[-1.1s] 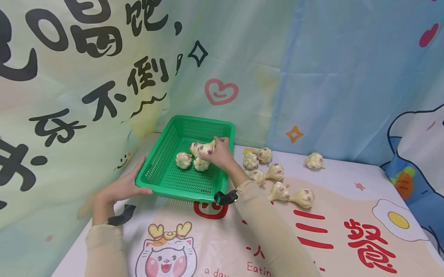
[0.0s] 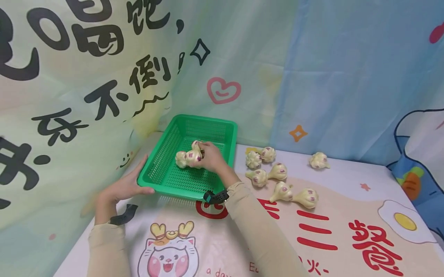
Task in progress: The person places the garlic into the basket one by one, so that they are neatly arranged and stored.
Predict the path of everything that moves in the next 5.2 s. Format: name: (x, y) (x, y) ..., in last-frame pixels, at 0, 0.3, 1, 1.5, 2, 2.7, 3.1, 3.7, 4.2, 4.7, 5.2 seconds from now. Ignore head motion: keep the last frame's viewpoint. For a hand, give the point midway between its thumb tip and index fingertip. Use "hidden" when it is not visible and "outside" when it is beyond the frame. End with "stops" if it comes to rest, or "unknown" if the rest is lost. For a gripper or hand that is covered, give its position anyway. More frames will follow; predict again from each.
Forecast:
white garlic bulb with purple streaks: (194, 157) (187, 161) (190, 172) stops
right hand: (201, 153) (194, 158) (195, 168) (196, 167) (197, 167) (200, 155) (210, 153) (252, 157) (278, 174) (280, 187) (282, 189)

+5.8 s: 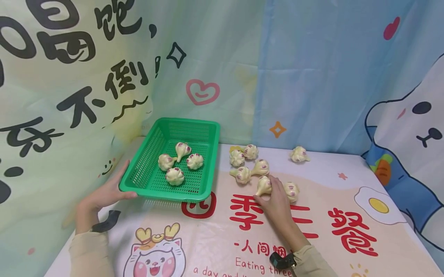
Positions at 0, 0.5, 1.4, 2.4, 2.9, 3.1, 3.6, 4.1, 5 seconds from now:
white garlic bulb with purple streaks: (264, 185) (262, 185) (262, 185) (261, 182) (257, 178) (255, 175) (246, 170) (236, 164) (218, 157)
right hand: (266, 184) (265, 184) (266, 184) (266, 181) (261, 176) (258, 174) (251, 169) (240, 164) (222, 157)

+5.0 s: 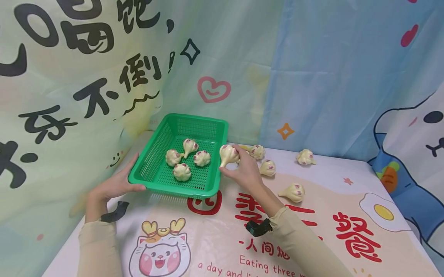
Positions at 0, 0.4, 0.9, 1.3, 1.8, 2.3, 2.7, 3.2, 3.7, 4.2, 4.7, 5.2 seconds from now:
white garlic bulb with purple streaks: (228, 155) (221, 147) (216, 141) (211, 138) (209, 135) (205, 133) (203, 134) (199, 138) (197, 144) (193, 147) (193, 149) (190, 150)
right hand: (231, 155) (225, 149) (222, 143) (216, 140) (214, 137) (210, 135) (208, 136) (206, 141) (203, 150) (200, 150) stops

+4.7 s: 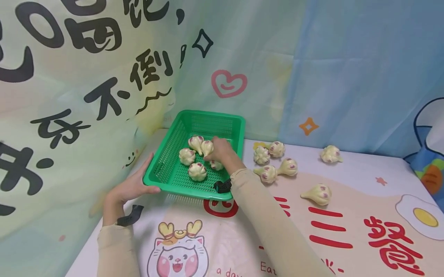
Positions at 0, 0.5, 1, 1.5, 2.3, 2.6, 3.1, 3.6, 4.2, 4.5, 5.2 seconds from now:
white garlic bulb with purple streaks: (319, 194) (319, 194) (319, 194) (319, 194) (319, 194) (319, 194) (319, 194) (319, 194) (316, 193) (313, 190) (312, 187)
right hand: (214, 150) (211, 150) (210, 151) (209, 145) (236, 123) (260, 131) (312, 152) (322, 185) (315, 193) (315, 189) (314, 186)

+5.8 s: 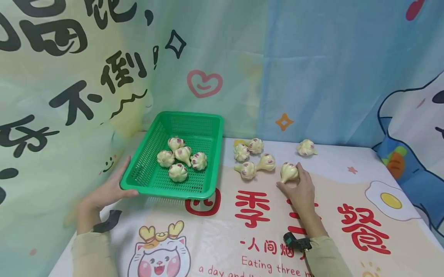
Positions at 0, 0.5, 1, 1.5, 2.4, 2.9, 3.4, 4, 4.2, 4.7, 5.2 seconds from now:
white garlic bulb with purple streaks: (289, 172) (286, 167) (287, 167) (287, 164) (281, 158) (272, 157) (267, 158) (256, 158) (254, 158) (247, 161) (240, 162)
right hand: (291, 172) (289, 167) (291, 167) (291, 165) (284, 160) (277, 159) (271, 159) (261, 161) (258, 161) (252, 163) (246, 165)

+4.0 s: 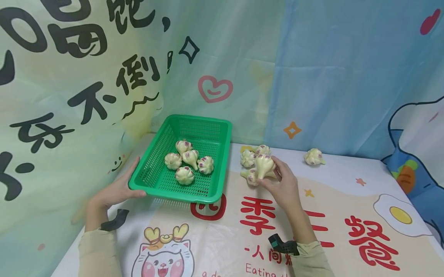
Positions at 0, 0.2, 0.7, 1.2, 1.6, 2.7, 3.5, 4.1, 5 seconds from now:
white garlic bulb with purple streaks: (264, 165) (261, 165) (254, 167) (248, 168) (245, 168) (220, 150) (208, 138) (208, 134) (198, 141)
right hand: (269, 167) (266, 168) (259, 169) (254, 172) (250, 172) (225, 152) (214, 138) (212, 134) (204, 142)

